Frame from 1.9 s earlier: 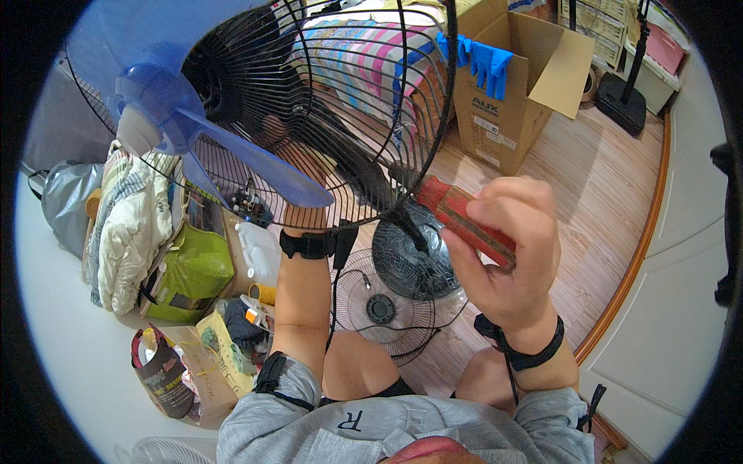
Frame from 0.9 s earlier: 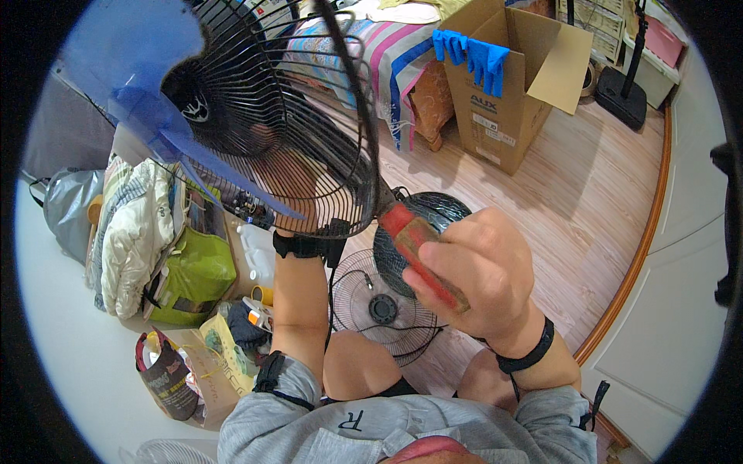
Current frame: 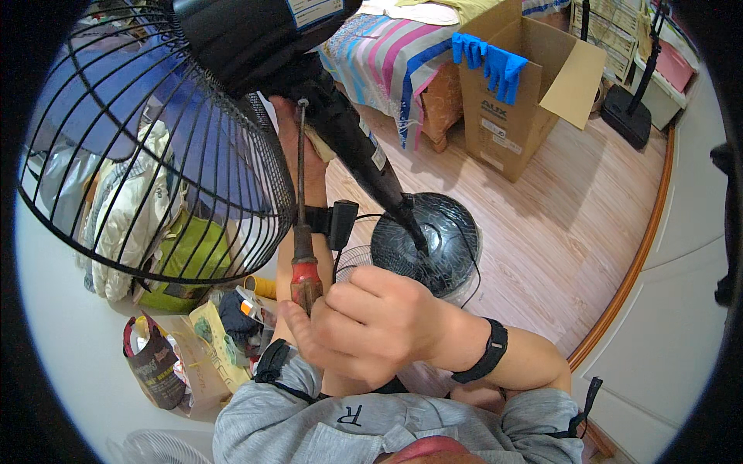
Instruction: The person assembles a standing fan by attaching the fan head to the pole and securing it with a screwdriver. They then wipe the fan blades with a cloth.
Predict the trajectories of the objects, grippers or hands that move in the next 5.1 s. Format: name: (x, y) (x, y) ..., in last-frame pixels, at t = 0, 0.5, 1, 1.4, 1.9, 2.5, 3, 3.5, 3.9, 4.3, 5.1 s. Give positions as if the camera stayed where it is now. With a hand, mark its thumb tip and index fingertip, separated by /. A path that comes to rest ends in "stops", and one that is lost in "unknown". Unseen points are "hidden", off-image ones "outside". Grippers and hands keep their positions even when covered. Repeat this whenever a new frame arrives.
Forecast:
red-handled screwdriver: (304, 258) (326, 255) (367, 228) (399, 220) (474, 170) (453, 199) (441, 195) (451, 191) (455, 191) (455, 190) (459, 181)
left hand: (266, 100)/(295, 73) (269, 103)/(300, 75) (304, 99)/(315, 110) (291, 91)/(339, 75) unknown
right hand: (322, 331)/(293, 311) (354, 330)/(318, 309) (386, 302)/(367, 260) (418, 279)/(430, 222) (522, 181)/(521, 171) (463, 240)/(495, 215) (441, 244)/(483, 216) (467, 239)/(512, 205) (468, 233)/(511, 198) (470, 235)/(516, 196) (481, 219)/(522, 180)

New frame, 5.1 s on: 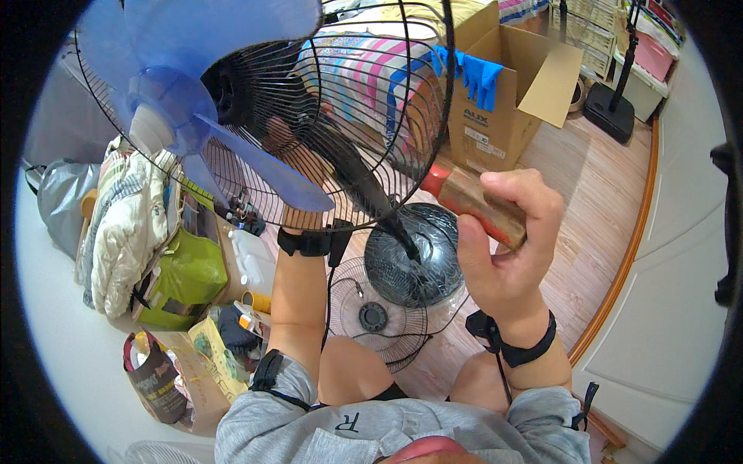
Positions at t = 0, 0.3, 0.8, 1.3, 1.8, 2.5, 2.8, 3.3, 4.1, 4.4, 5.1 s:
red-handled screwdriver: (431, 177) (429, 177) (424, 187) (432, 176) (429, 171) (414, 186) (411, 185) (422, 174) (421, 169) (433, 165) (454, 156)
black standing fan with blue blades: (288, 109) (289, 107) (282, 109) (286, 105) (293, 107) (300, 109) (301, 108) (309, 103) (319, 101) (318, 100) (323, 94)
pale yellow cloth: hidden hidden hidden hidden hidden (293, 229) (290, 227) (294, 227) (299, 222) (299, 222) (306, 218)
left hand: (253, 133)/(297, 107) (255, 137)/(298, 108) (250, 140)/(289, 108) (247, 148)/(282, 112) (235, 191)/(264, 148) (242, 181)/(257, 164) (237, 181)/(257, 165) (238, 179)/(280, 162) (249, 176)/(263, 157) stops
right hand: (454, 210)/(488, 172) (456, 212)/(485, 175) (449, 221)/(481, 181) (454, 207)/(488, 173) (458, 198)/(478, 177) (448, 223)/(474, 186) (433, 230)/(463, 198) (459, 210)/(494, 177) (459, 210)/(500, 170) (467, 199)/(494, 172) (483, 187)/(492, 171)

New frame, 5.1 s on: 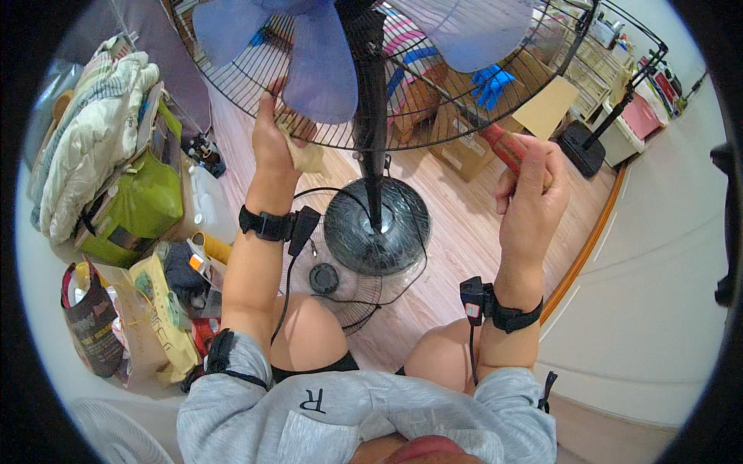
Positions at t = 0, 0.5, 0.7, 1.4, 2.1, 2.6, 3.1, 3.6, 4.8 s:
red-handled screwdriver: (484, 128) (479, 128) (471, 125) (464, 130) (471, 126) (464, 136) stops
right hand: (503, 158)/(510, 149) (496, 155)/(510, 149) (492, 157)/(514, 143) (489, 161)/(507, 149) (507, 160)/(524, 144) (490, 170)/(510, 158) (489, 178)/(510, 164) (484, 172)/(514, 154) (502, 158)/(518, 139)

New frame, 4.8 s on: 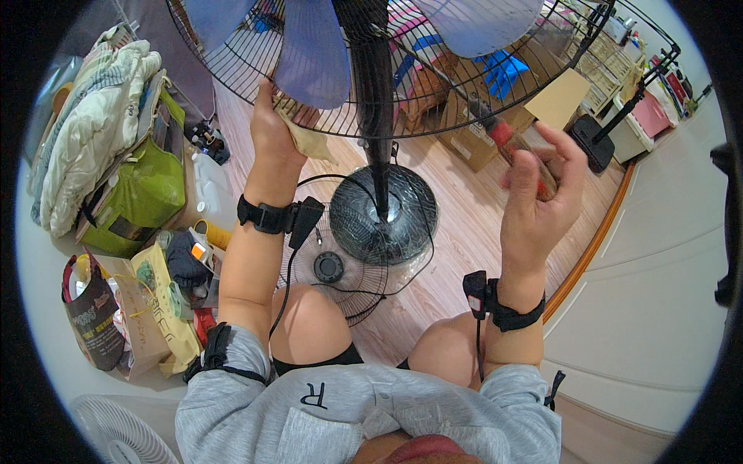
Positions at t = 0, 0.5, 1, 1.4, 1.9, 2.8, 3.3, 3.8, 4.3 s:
red-handled screwdriver: (491, 123) (490, 122) (495, 119) (492, 119) (526, 153) (381, 255) (385, 260) (330, 286) (330, 286)
black standing fan with blue blades: (367, 30) (368, 31) (366, 33) (364, 32) (366, 37) (378, 132) (387, 123) (393, 61) (388, 23)
pale yellow cloth: (309, 139) (310, 140) (310, 140) (309, 139) (309, 141) (304, 172) (322, 235) hidden hidden
left hand: (261, 81)/(291, 74) (262, 82)/(294, 73) (260, 81)/(292, 73) (258, 82)/(287, 70) (257, 82)/(288, 74) (243, 116)/(297, 91) (351, 203)/(358, 200) (372, 63)/(373, 54) (344, 60)/(361, 52)
right hand: (521, 150)/(538, 131) (527, 164)/(545, 137) (537, 158)/(542, 144) (511, 167)/(525, 153) (548, 181)/(555, 165) (391, 250)/(392, 255) (393, 252)/(399, 254) (399, 84)/(395, 64) (263, 21)/outside

